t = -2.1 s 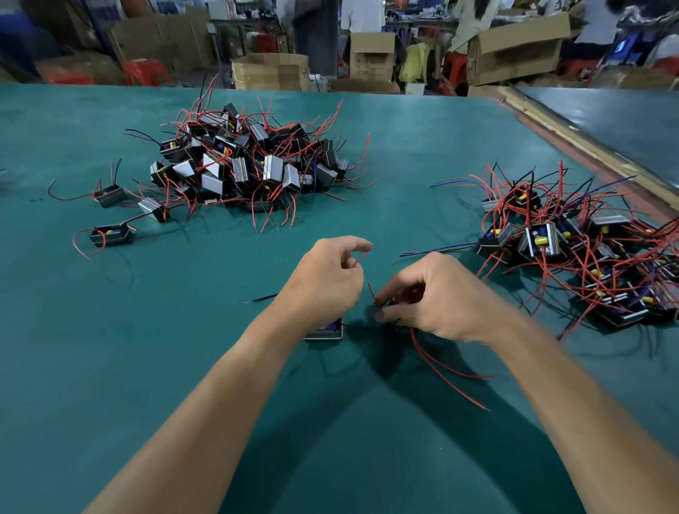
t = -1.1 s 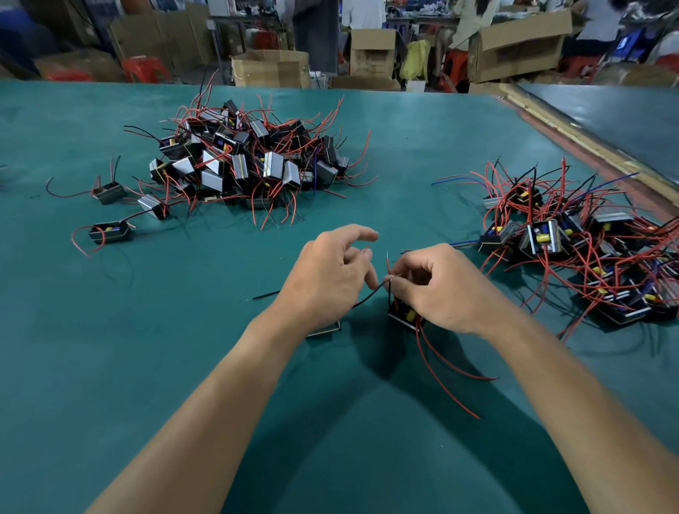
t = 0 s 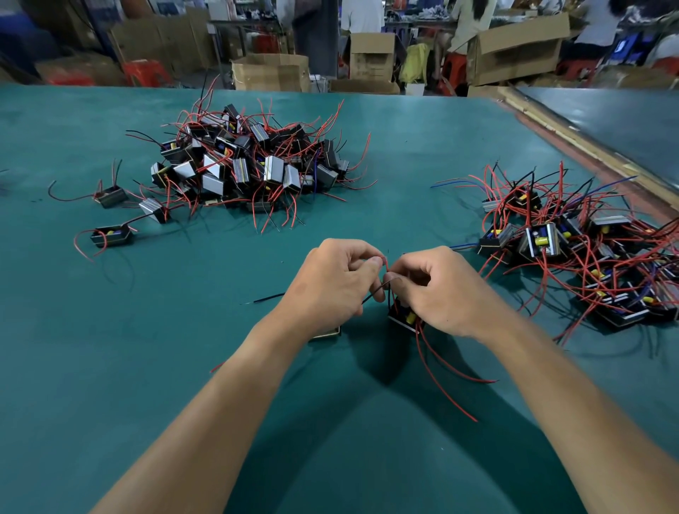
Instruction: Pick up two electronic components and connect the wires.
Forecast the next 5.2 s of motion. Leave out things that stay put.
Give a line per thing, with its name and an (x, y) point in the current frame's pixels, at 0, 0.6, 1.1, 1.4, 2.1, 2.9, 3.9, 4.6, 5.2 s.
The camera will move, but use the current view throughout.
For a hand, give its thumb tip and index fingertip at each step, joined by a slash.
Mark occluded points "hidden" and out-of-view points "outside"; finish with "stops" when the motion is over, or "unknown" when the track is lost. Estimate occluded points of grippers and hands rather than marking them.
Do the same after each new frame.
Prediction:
left hand: (373, 257)/(386, 273) (385, 262)/(391, 268) (385, 263)/(391, 271) (382, 263)/(388, 276) (380, 269)/(385, 287) (388, 283)/(385, 298) (384, 279)/(386, 287) (390, 280)/(387, 292) (387, 289)/(387, 301)
right hand: (384, 275)/(388, 294) (381, 276)/(384, 290) (377, 277)/(388, 297) (380, 281)/(391, 285) (391, 276)/(398, 279) (389, 274)/(388, 279) (394, 283)/(388, 279) (391, 276)/(401, 281) (394, 296)/(400, 305)

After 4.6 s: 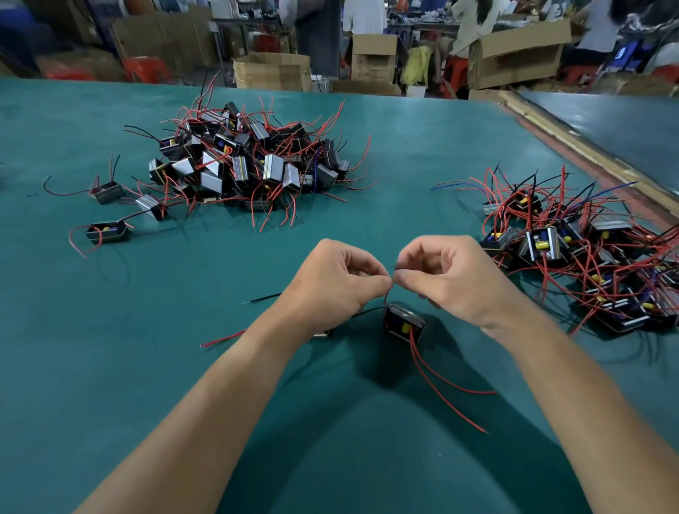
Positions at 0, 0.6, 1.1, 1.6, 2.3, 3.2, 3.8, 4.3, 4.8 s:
small black and silver wired module: (404, 322) (400, 326) (403, 326) (402, 325) (408, 324) (403, 318) (399, 306) (402, 314) (400, 299)
left hand: (389, 282)/(386, 293) (386, 291)/(386, 303) (395, 288)/(395, 300) (384, 281)/(385, 293) (382, 273)/(383, 285) (388, 270)/(379, 279) (377, 265)/(379, 274) (373, 262)/(380, 271) (372, 254)/(378, 263)
right hand: (390, 277)/(401, 283) (393, 298)/(399, 307) (397, 295)/(412, 307) (392, 285)/(401, 295) (387, 271)/(392, 279) (382, 303)/(386, 298) (365, 319)/(378, 294) (372, 307)/(384, 293) (374, 303)/(375, 299)

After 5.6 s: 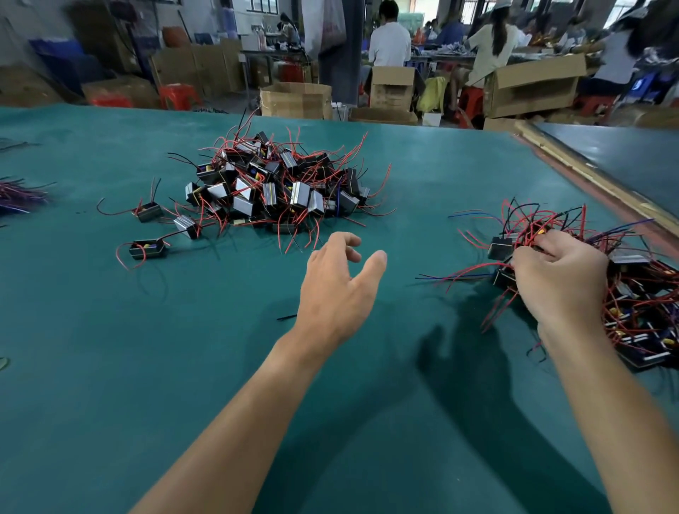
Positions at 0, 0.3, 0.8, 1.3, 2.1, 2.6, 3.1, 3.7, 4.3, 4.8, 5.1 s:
small black and silver wired module: (501, 249) (489, 269) stops
small black and silver wired module: (507, 280) (511, 292) (519, 313) stops
small black and silver wired module: (300, 195) (300, 195) (300, 195) (332, 226) (399, 292) (356, 298) (350, 312) (351, 318) (334, 330) (336, 330) (338, 335)
small black and silver wired module: (316, 202) (316, 202) (316, 202) (342, 244) (396, 332) (392, 338) (405, 341) (402, 328) (407, 332) (409, 335) (404, 330)
left hand: (379, 248)/(364, 242) (375, 267)/(361, 255) (336, 228)/(306, 201) (328, 214)/(304, 191) (397, 294)/(381, 318) (360, 276)/(352, 280) (380, 290)/(347, 300) (320, 318)/(366, 320) (365, 310)/(344, 319) (341, 292)/(346, 285) (344, 305)/(362, 306)
right hand: (527, 257)/(529, 259) (514, 254)/(516, 229) (418, 295)/(416, 301) (418, 302)/(419, 310) (406, 307)/(404, 274) (400, 334)/(380, 297) (411, 316)/(414, 321) (381, 349)/(379, 340) (411, 318)/(400, 311) (410, 316)/(414, 323) (404, 308)/(407, 314)

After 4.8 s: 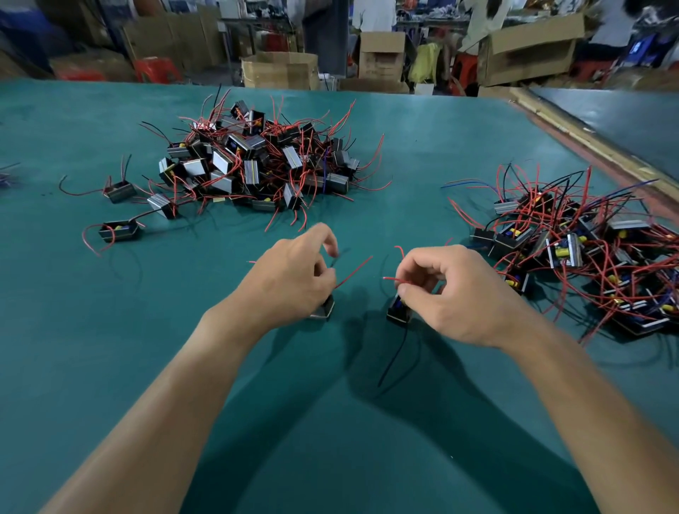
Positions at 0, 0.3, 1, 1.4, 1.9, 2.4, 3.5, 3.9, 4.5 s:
left hand: (328, 267)/(333, 260) (332, 281)/(351, 281) (357, 279)/(362, 282) (354, 267)/(368, 255) (358, 260)/(367, 253) (357, 261)/(365, 255) (372, 282)/(364, 281) (373, 289)/(367, 290) (374, 288)/(365, 289)
right hand: (400, 290)/(405, 297) (394, 281)/(398, 287) (378, 314)/(385, 315) (409, 262)/(382, 230) (403, 253)/(379, 245) (393, 277)/(369, 272) (387, 273)/(380, 274) (388, 287)/(390, 290) (384, 279)/(393, 284)

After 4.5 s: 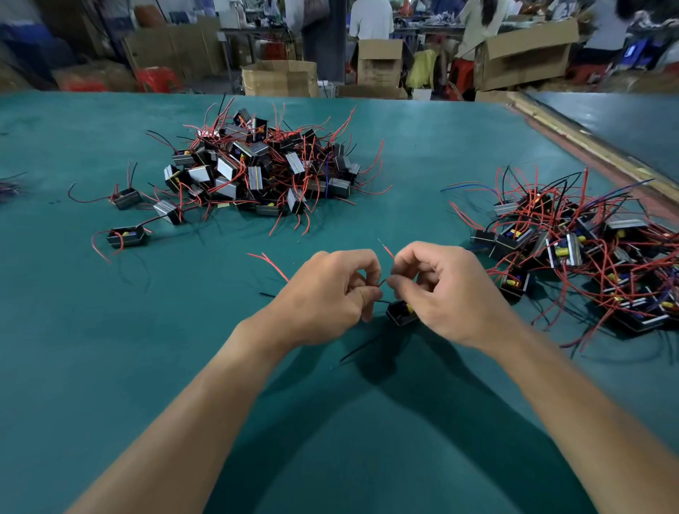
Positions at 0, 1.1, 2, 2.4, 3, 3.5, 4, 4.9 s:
left hand: (378, 291)/(370, 291) (377, 258)/(382, 268) (391, 277)/(388, 295) (391, 283)/(393, 289) (390, 279)/(393, 286) (389, 283)/(393, 289) (390, 282)/(391, 289) (386, 282)/(394, 283)
right hand: (388, 282)/(397, 287) (386, 288)/(386, 289) (394, 273)/(387, 279) (390, 271)/(389, 274) (394, 270)/(396, 279) (394, 271)/(394, 280) (395, 270)/(397, 282) (396, 279)/(392, 280)

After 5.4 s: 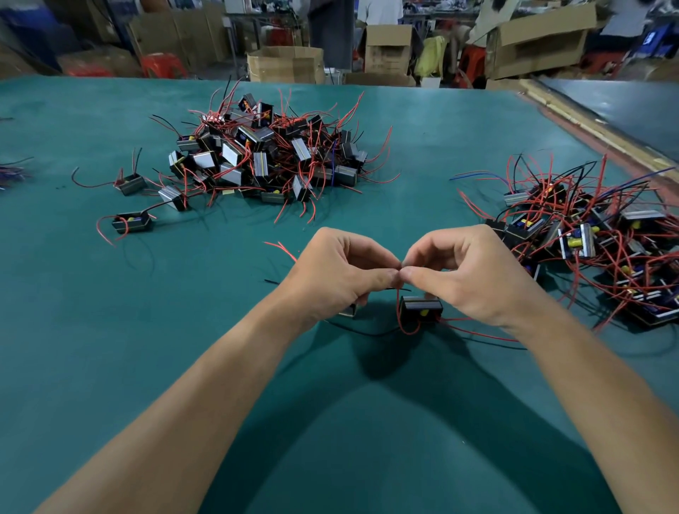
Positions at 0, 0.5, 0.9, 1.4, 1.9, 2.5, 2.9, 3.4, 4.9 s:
small black and silver wired module: (421, 309) (420, 309) (421, 309) (423, 312) (424, 313) (422, 310) (416, 313) (422, 311) (408, 307)
left hand: (404, 277)/(401, 274) (401, 267)/(402, 275) (396, 273)/(397, 282) (395, 275)/(394, 286) (399, 275)/(398, 285) (402, 280)/(398, 289) (388, 271)/(390, 279) (397, 279)/(397, 293) (364, 236)/(366, 243)
right hand: (401, 273)/(405, 277) (402, 262)/(407, 270) (399, 266)/(400, 272) (401, 266)/(400, 272) (404, 266)/(410, 284) (405, 276)/(413, 289) (396, 259)/(401, 272) (405, 280)/(411, 291) (382, 315)/(373, 297)

